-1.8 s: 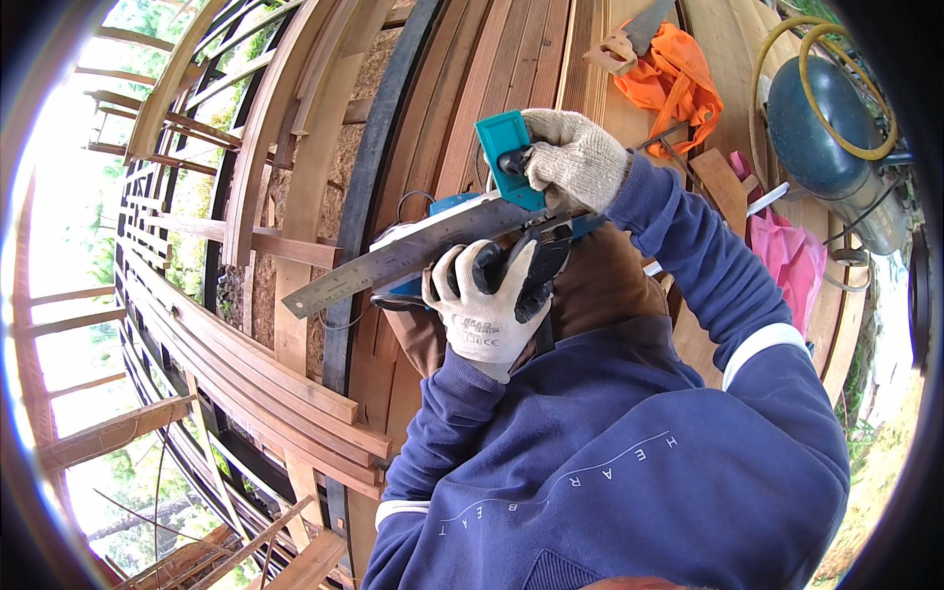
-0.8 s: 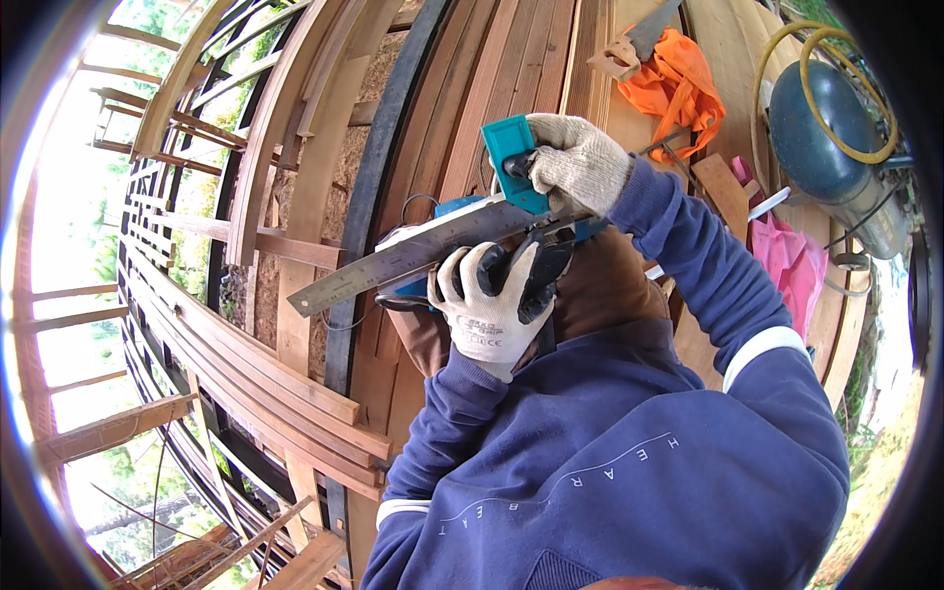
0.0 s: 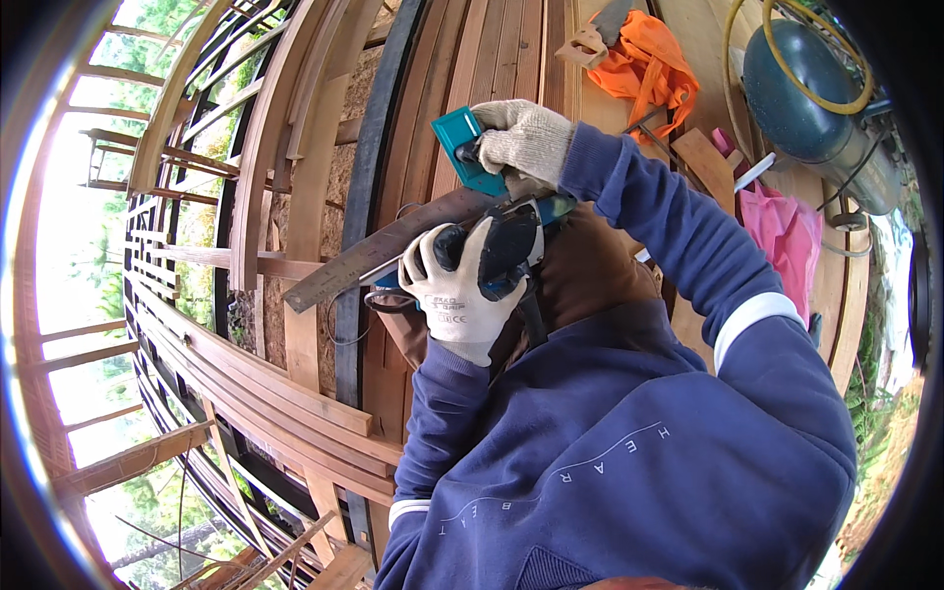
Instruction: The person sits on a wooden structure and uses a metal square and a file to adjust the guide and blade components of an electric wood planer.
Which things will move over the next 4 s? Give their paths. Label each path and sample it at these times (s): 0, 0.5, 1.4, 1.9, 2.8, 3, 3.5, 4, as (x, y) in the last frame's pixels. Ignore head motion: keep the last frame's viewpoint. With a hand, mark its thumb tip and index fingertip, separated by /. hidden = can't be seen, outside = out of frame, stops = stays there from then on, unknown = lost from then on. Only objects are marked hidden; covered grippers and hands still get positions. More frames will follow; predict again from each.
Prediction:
blue electric wood planer: (484, 243) (487, 238) (466, 237) stops
metal square with teal handle: (425, 223) (421, 222) (421, 196) (422, 206) (420, 208) (420, 206) (420, 206) (481, 87)
left hand: (515, 280)/(493, 223) (504, 279)/(479, 220) (523, 286)/(500, 229) (524, 285)/(499, 229) (523, 285)/(501, 229) (523, 283)/(500, 229) (525, 284)/(501, 229) (527, 294)/(512, 241)
right hand: (480, 156)/(453, 142) (474, 158)/(458, 153) (475, 130)/(457, 128) (473, 135)/(456, 134) (469, 135)/(455, 135) (468, 136)/(455, 136) (470, 136)/(454, 134) (562, 91)/(554, 77)

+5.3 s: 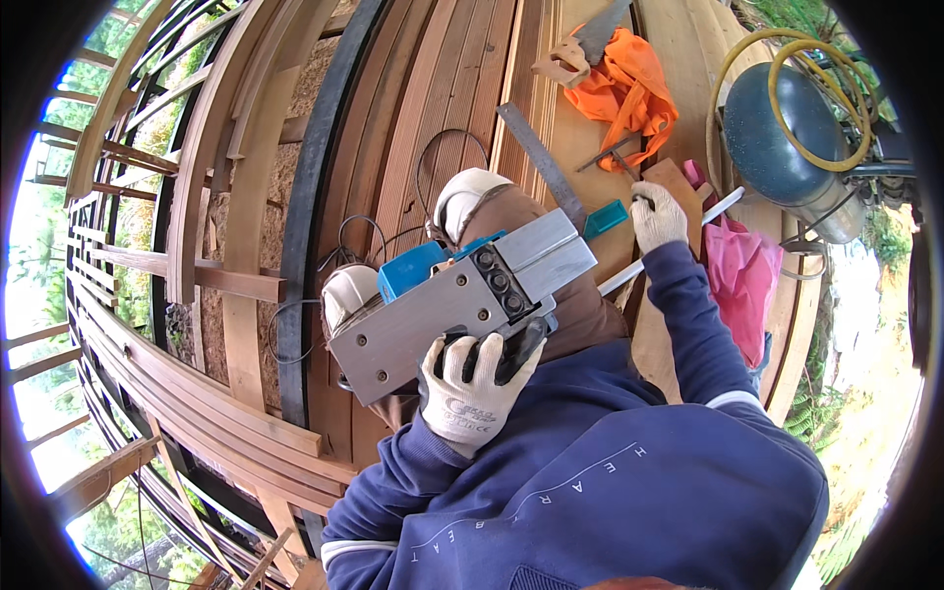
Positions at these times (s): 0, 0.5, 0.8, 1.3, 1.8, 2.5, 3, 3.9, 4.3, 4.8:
rusty T-handle socket wrench: (631, 173) (642, 178) (697, 187) (636, 192) (570, 201) (565, 198) (576, 198) (576, 183) (560, 164) (551, 153)
left hand: (515, 370)/(531, 345) (522, 362)/(538, 345) (526, 356)/(539, 340) (529, 363)/(551, 327) (532, 354)/(556, 324) stops
right hand: (638, 201)/(636, 193) (657, 194)/(656, 185) (708, 160)/(692, 125) (656, 200)/(608, 130) (561, 228)/(519, 166) (551, 229)/(524, 182) (548, 234)/(528, 195) (560, 209)/(525, 168) (545, 193)/(504, 163) (524, 194)/(498, 152)

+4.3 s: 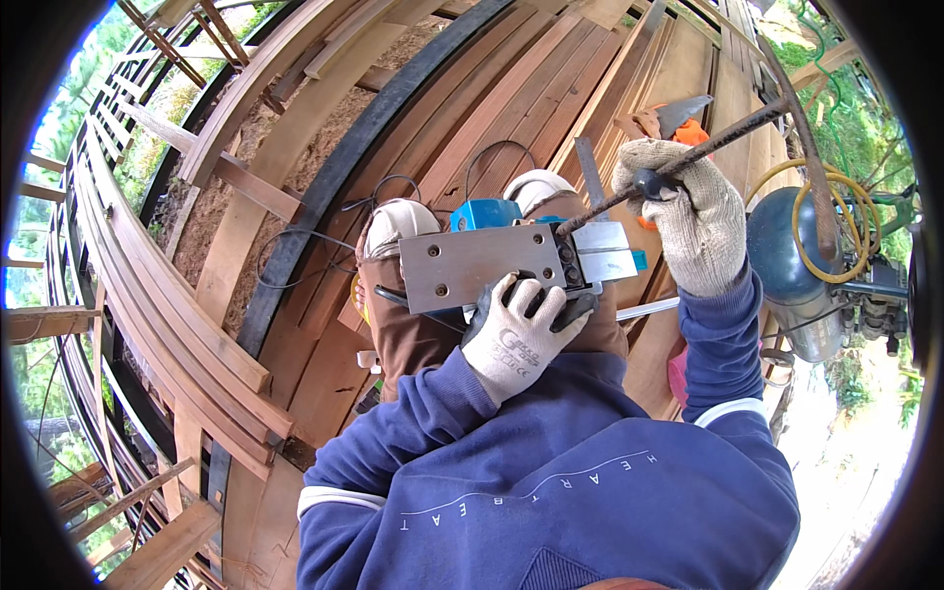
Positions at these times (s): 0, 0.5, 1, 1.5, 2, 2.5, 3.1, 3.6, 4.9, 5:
rusty T-handle socket wrench: (667, 170) (661, 162) (659, 155) (679, 174) (687, 196) (684, 197) (677, 193) (707, 198) (665, 234) (665, 234)
right hand: (655, 181)/(633, 152) (637, 178)/(631, 144) (638, 187)/(615, 144) (657, 194)/(636, 145) (679, 224)/(642, 174) (670, 236)/(635, 182) (653, 231)/(627, 191) (687, 219)/(669, 179) (635, 266)/(654, 249) (631, 267)/(655, 248)

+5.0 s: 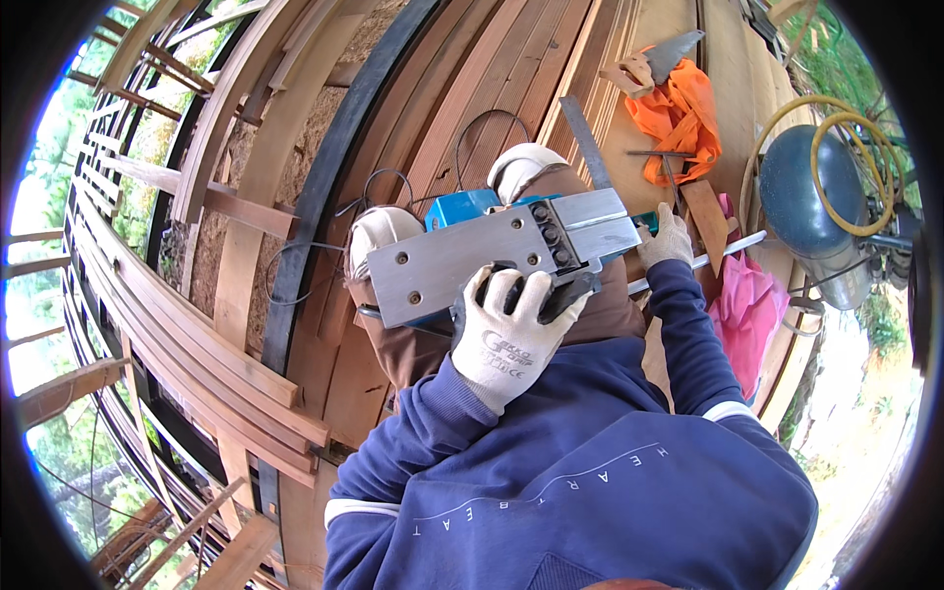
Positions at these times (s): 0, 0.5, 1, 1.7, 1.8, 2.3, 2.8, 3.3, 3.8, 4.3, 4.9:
blue electric wood planer: (501, 251) (499, 254) (501, 250) (505, 247) (503, 249) (499, 252) (500, 250) (504, 249) (502, 243) (500, 231) (508, 224)
metal square with teal handle: (593, 156) (593, 156) (593, 156) (569, 152) (567, 151) (567, 156) (566, 164) (545, 137) (559, 137) (557, 136) (568, 138)
left hand: (555, 323)/(581, 296) (564, 321)/(593, 296) (571, 321)/(599, 291) (575, 316)/(603, 284) (573, 317)/(601, 286) (561, 322)/(587, 297) (556, 324)/(581, 295) (552, 325)/(571, 296) (545, 322)/(563, 287) (538, 309)/(558, 263) (492, 256)/(493, 214)
right hand: (643, 228)/(666, 205) (642, 219)/(663, 206) (642, 212)/(660, 204) (633, 212)/(654, 199) (633, 215)/(655, 202) (631, 222)/(655, 198) (626, 234)/(642, 198) (614, 245)/(616, 229) (610, 243)/(609, 232) stops

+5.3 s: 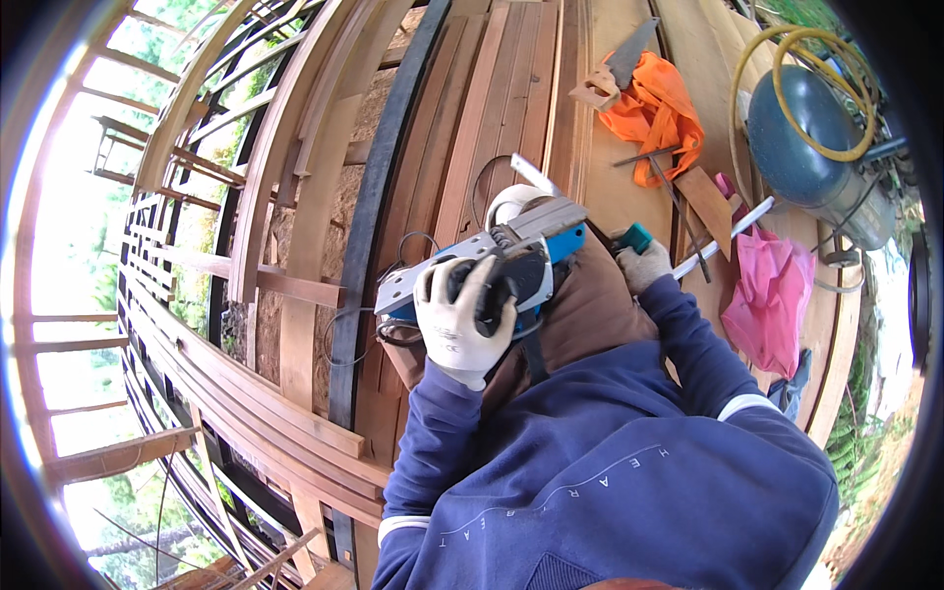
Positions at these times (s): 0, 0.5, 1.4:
blue electric wood planer: (491, 258) (485, 272) (485, 279)
metal square with teal handle: (543, 181) (475, 206) (450, 249)
left hand: (498, 303)/(491, 260) (533, 326)/(522, 283) (540, 328)/(532, 287)
right hand: (624, 248)/(615, 236) (569, 177)/(538, 166) (513, 199)/(487, 189)

